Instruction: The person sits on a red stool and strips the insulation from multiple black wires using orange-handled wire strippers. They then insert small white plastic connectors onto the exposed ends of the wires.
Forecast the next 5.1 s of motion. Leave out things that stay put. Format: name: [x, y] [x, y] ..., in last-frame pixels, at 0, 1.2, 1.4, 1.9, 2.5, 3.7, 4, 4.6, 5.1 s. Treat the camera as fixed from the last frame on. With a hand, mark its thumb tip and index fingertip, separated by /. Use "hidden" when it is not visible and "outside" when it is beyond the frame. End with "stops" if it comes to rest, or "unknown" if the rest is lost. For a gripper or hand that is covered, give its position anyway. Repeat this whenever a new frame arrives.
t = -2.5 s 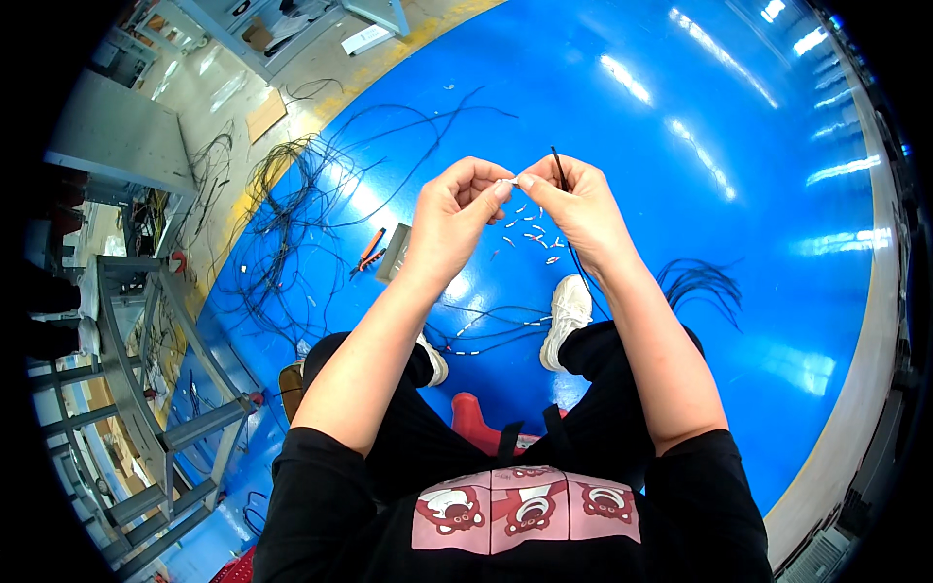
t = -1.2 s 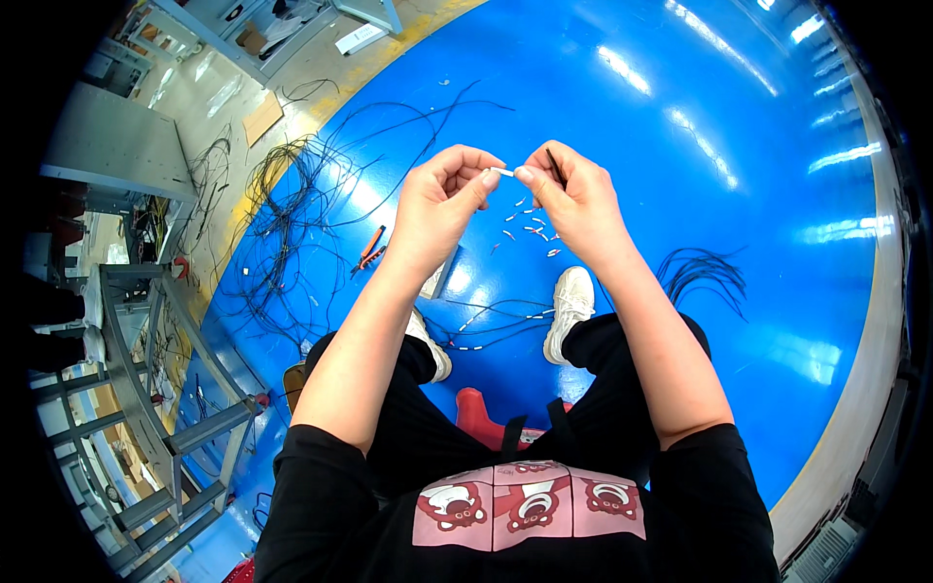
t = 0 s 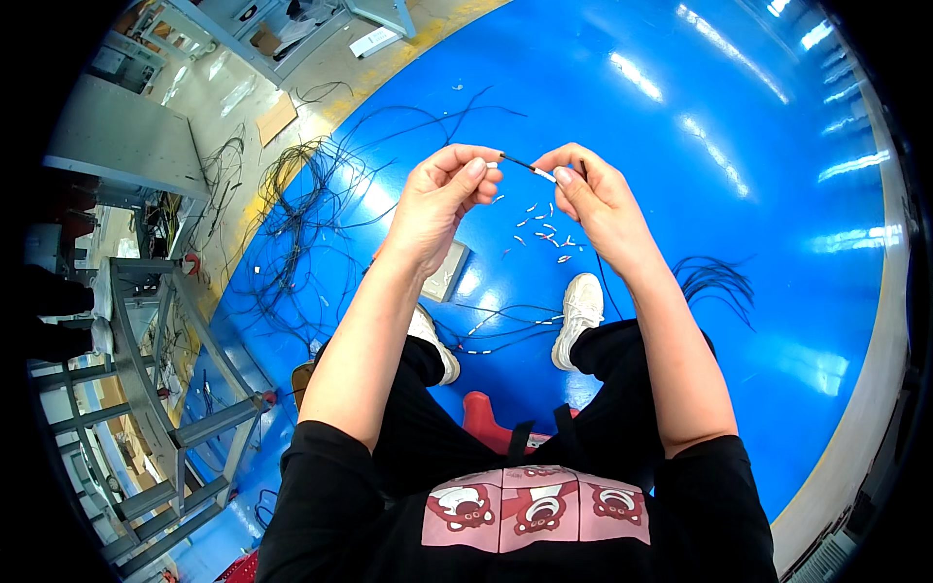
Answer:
black wire: [519, 163] [512, 168] [513, 170] [515, 172] [533, 200] [495, 217] [498, 248] [532, 227] [533, 191]
small white plastic connector: [544, 175] [538, 178] [538, 179] [533, 178] hidden hidden [524, 278] hidden hidden
small white plastic connector: [491, 165] [486, 161] [487, 161] [498, 165] [508, 187] [513, 250] [514, 268] hidden hidden
left hand: [482, 159]/[494, 160] [475, 154]/[483, 153] [475, 155]/[484, 153] [488, 161]/[495, 155] [490, 178]/[492, 170] [468, 198]/[473, 206] [464, 212]/[471, 219] [452, 233]/[465, 234] [459, 330]/[450, 336]
right hand: [557, 172]/[539, 173] [552, 175]/[535, 177] [552, 176]/[537, 177] [547, 174]/[538, 176] [541, 188]/[537, 215] [515, 220]/[526, 245] [511, 212]/[485, 241] [539, 228]/[547, 256] [546, 197]/[551, 228]

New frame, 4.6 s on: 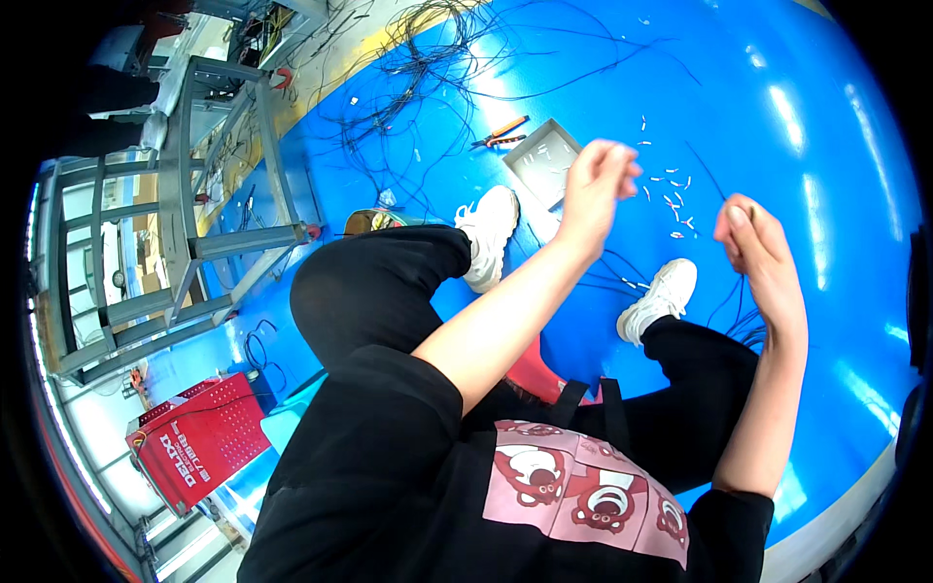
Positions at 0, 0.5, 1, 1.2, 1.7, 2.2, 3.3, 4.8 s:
black wire: [722, 197] [727, 162] [719, 135] [733, 146] [752, 152] [757, 152] [724, 195] [762, 179]
small white plastic connector: hidden hidden hidden hidden hidden hidden [596, 163] [702, 150]
left hand: [622, 151]/[631, 160] [543, 247]/[530, 248] [502, 205]/[500, 211] [443, 167]/[445, 170] [538, 180]/[544, 176] [544, 183]/[544, 179] [596, 168]/[597, 169] [692, 150]/[692, 142]
right hand: [729, 203]/[719, 234] [741, 177]/[728, 209] [745, 150]/[730, 186] [746, 163]/[738, 189] [737, 191]/[735, 194] [741, 188]/[747, 196] [724, 202]/[727, 204] [728, 179]/[726, 182]

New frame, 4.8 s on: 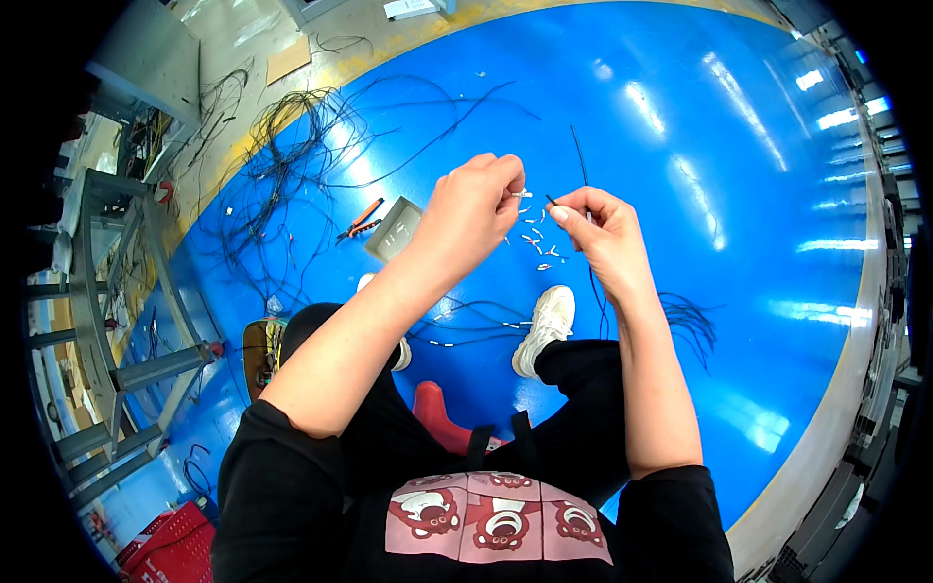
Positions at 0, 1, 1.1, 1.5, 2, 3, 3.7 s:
black wire: [588, 197] [634, 187] [631, 181] [570, 246] stops
small white plastic connector: [522, 194] [604, 228] [604, 234] [593, 228] [591, 231] stops
left hand: [514, 197]/[511, 190] [416, 256]/[414, 258] [419, 255]/[418, 256] [407, 247]/[406, 248] [417, 269]/[413, 264] [416, 250]/[415, 250] [400, 240]/[399, 246]
right hand: [554, 210]/[554, 213] [611, 226]/[617, 228] [610, 233]/[617, 234] [589, 224]/[603, 227] [586, 226]/[603, 230] [585, 226]/[605, 232] [579, 229]/[598, 234]

